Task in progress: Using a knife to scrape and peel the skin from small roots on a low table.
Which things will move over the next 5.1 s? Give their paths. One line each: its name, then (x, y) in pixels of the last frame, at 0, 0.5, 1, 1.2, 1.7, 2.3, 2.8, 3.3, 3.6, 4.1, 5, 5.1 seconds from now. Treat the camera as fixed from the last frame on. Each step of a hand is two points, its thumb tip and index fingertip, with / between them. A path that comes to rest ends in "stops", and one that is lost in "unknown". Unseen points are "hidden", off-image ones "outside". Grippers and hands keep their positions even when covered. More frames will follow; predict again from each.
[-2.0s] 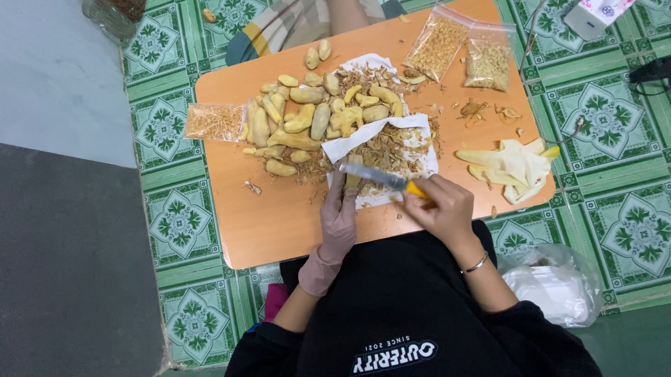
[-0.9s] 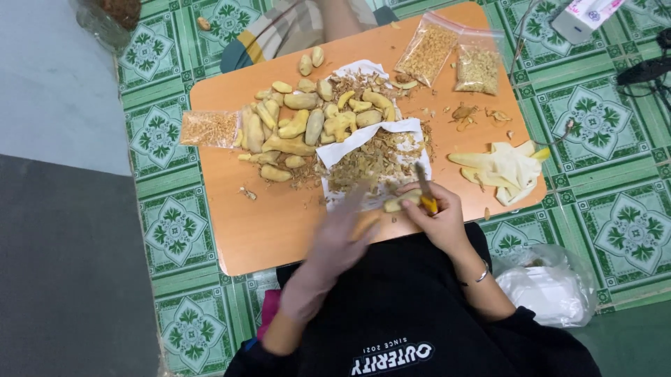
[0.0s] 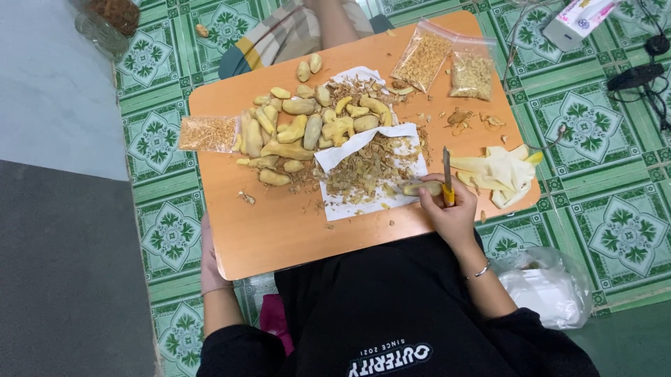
yellow-handled knife: (448, 178) (453, 173) (394, 187) (386, 185) (374, 194) (379, 197) (384, 179) (374, 199) (375, 199) (380, 198) (372, 200) (372, 200)
small pale root: (421, 188) (424, 187) (383, 219) (378, 217) (344, 187) (344, 186) (346, 187) (343, 185) (343, 184) (343, 183) (337, 183) (337, 183)
left hand: (212, 216)/(198, 213) (184, 231)/(164, 227) (374, 256)/(358, 207) (384, 231)/(376, 200) (343, 201)/(334, 179) (343, 202)/(335, 180) (344, 202)/(336, 180) (344, 199)/(335, 179) (342, 199)/(333, 179) (341, 202)/(331, 181) (341, 198)/(327, 176) (341, 198)/(326, 176)
right hand: (419, 190)/(423, 179) (421, 189)/(423, 180) (376, 220)/(382, 211) (377, 218)/(384, 210) (391, 203)/(398, 198) (391, 203)/(400, 198) (395, 194)/(404, 191) (390, 205)/(401, 200) stops

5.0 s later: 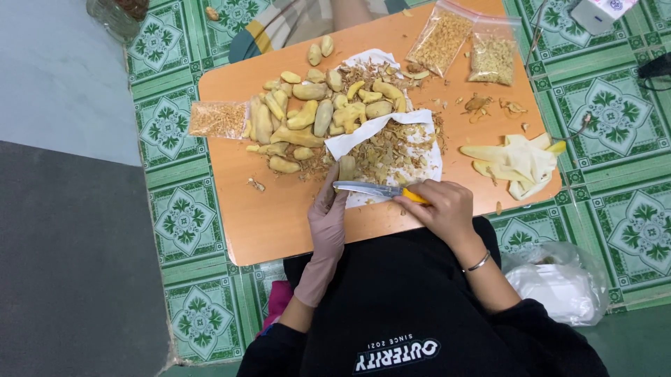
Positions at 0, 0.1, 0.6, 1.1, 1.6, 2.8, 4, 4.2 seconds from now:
yellow-handled knife: (382, 191) (382, 191) (381, 189) (381, 190) (381, 191) (399, 166) (387, 183) (383, 188)
right hand: (399, 197)/(410, 192) (400, 196)/(411, 191) (400, 195)/(411, 190) (400, 195)/(412, 190) (399, 198)/(409, 192) (405, 191)/(421, 175) (402, 195)/(401, 186) (400, 196)/(401, 185)

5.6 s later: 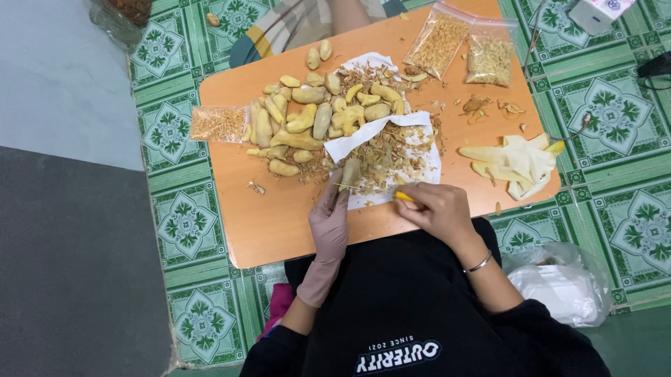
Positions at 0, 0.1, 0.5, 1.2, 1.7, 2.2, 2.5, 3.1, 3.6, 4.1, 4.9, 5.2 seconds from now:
yellow-handled knife: (382, 192) (388, 178) (383, 191) (386, 187) (384, 177) (384, 180) (382, 191) (384, 174) (382, 185) (382, 194) (382, 195) (380, 189)

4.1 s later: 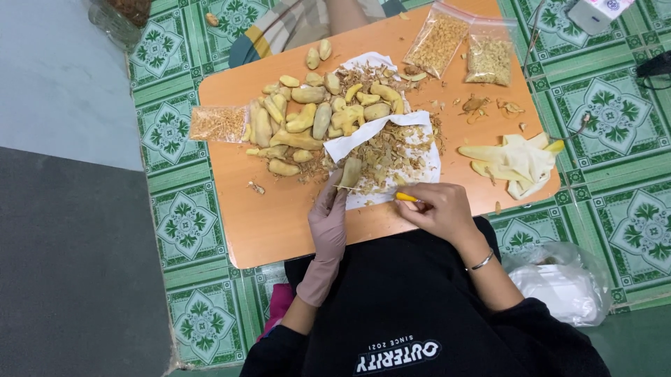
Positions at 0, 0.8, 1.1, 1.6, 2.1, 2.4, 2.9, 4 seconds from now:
yellow-handled knife: (381, 194) (381, 194) (379, 189) (388, 171) (382, 175) (386, 175) (390, 168) (387, 187)
right hand: (400, 201)/(399, 191) (399, 203)/(399, 191) (399, 199)/(399, 188) (408, 187)/(407, 176) (407, 194)/(405, 182) (409, 195)/(407, 182) (413, 189)/(410, 175) (410, 200)/(406, 186)

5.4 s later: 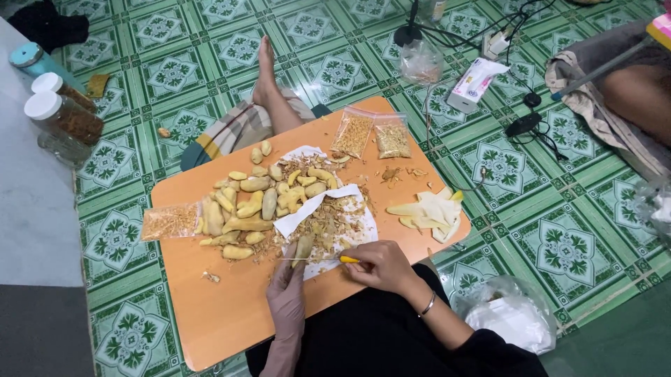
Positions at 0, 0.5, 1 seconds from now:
yellow-handled knife: (325, 260) (325, 261) (334, 235)
right hand: (348, 267)/(343, 257) (350, 270)/(344, 259) (356, 250)/(348, 238)

